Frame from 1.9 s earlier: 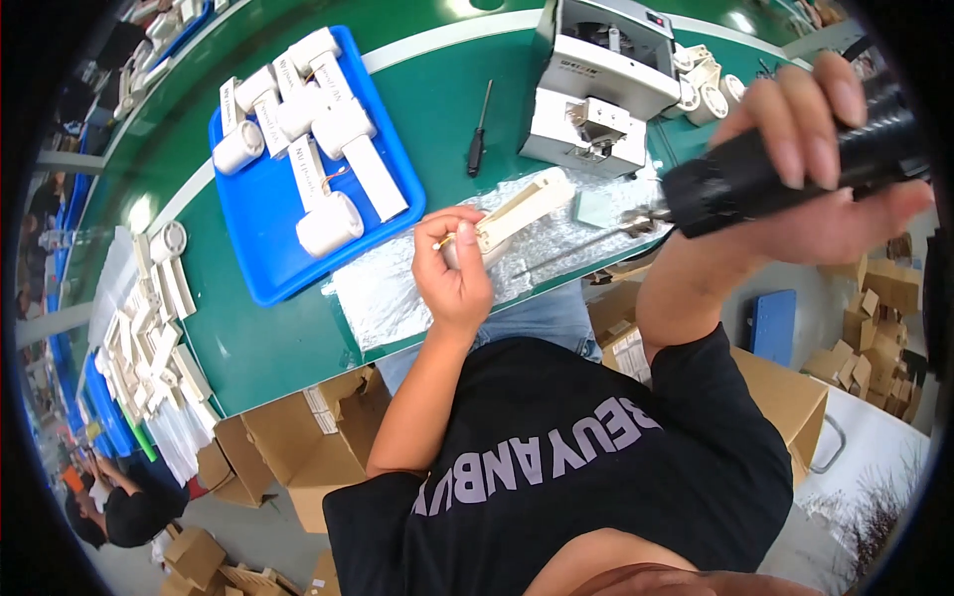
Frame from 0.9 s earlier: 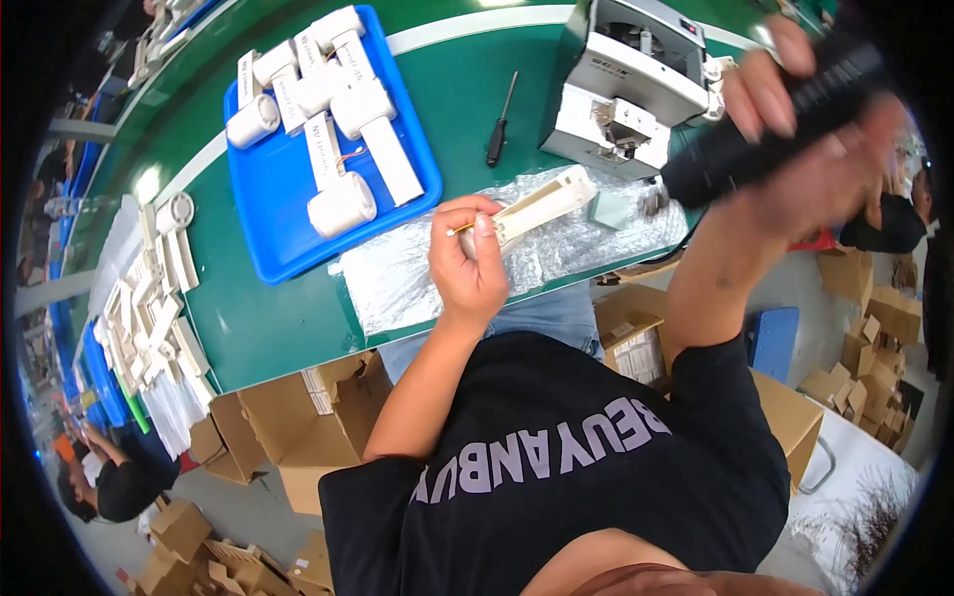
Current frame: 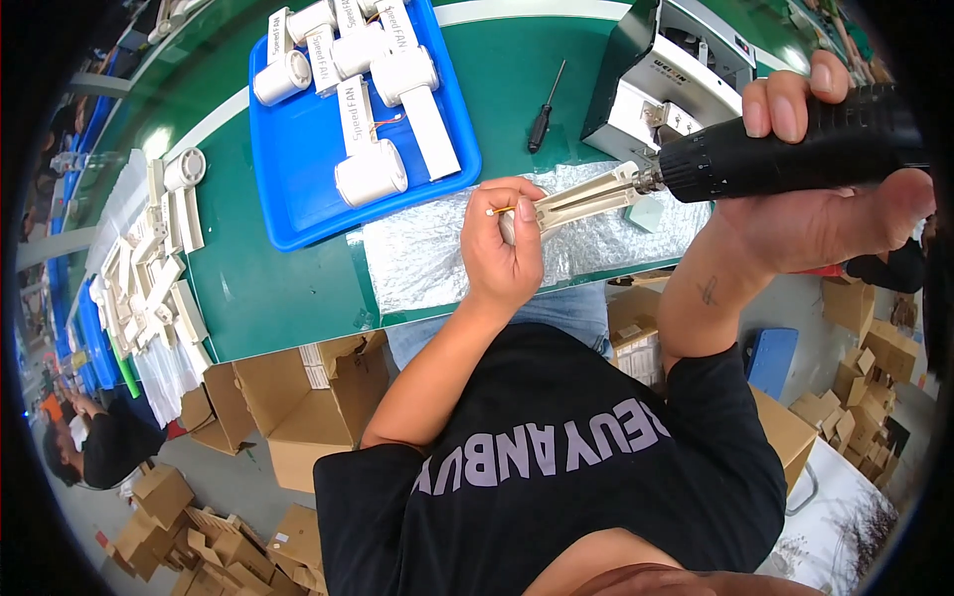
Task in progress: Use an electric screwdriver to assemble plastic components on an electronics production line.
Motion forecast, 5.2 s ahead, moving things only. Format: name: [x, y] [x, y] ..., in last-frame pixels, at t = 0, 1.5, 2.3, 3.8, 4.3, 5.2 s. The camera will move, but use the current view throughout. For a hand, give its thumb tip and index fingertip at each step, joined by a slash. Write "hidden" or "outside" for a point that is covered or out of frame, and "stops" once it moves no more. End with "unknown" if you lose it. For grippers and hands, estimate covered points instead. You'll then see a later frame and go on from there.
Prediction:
black electric screwdriver: [783, 152] [837, 187] [822, 172] [897, 167] [802, 81] [801, 151]
white handheld fan body: [280, 64] [280, 64] [218, 123] [574, 201] [567, 206] [581, 215]
right hand: [911, 226]/[829, 64] [891, 262]/[854, 131] [876, 224]/[824, 122] unknown

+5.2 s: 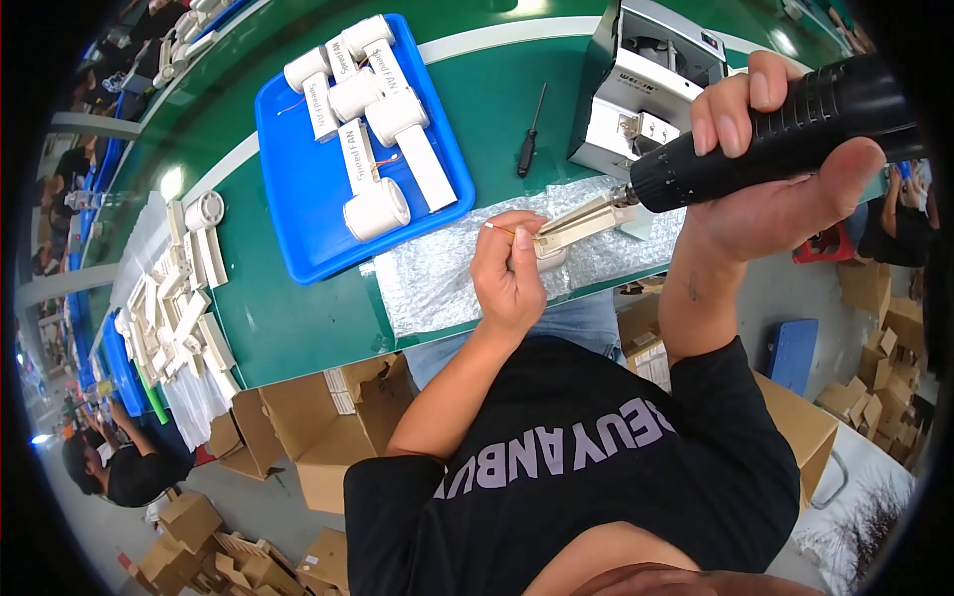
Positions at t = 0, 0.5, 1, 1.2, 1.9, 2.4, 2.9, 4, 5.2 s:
black electric screwdriver: [760, 142] [844, 196] [763, 66] [789, 90] [746, 142] [734, 147] [830, 149] [756, 138] [878, 218]
white handheld fan body: [572, 232] [554, 216] [557, 210] [566, 213] [562, 218] [562, 220] [557, 218] [566, 217] [520, 10]
left hand: [524, 230]/[540, 232] [508, 225]/[525, 221] [505, 218]/[520, 215] [512, 220]/[526, 216] [517, 221]/[531, 223] [516, 223]/[531, 224] [508, 224]/[522, 220] [517, 224]/[533, 221] [481, 7]/[486, 21]

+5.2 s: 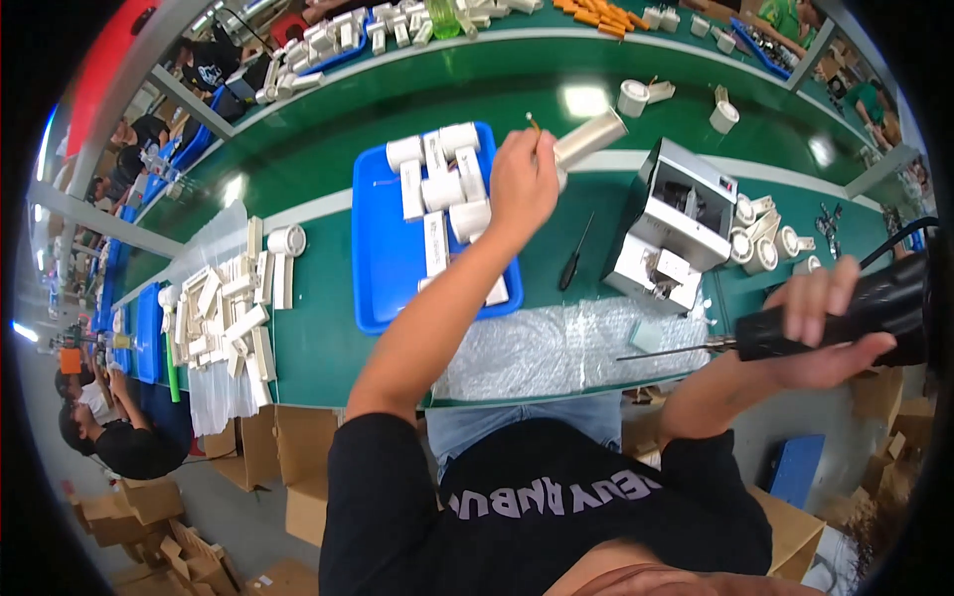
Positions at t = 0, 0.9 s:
black electric screwdriver: [827, 320] [772, 259]
white handheld fan body: [577, 148] [538, 123]
left hand: [548, 141]/[549, 151] [476, 295]/[448, 257]
right hand: [888, 353]/[859, 261] [812, 256]/[812, 201]

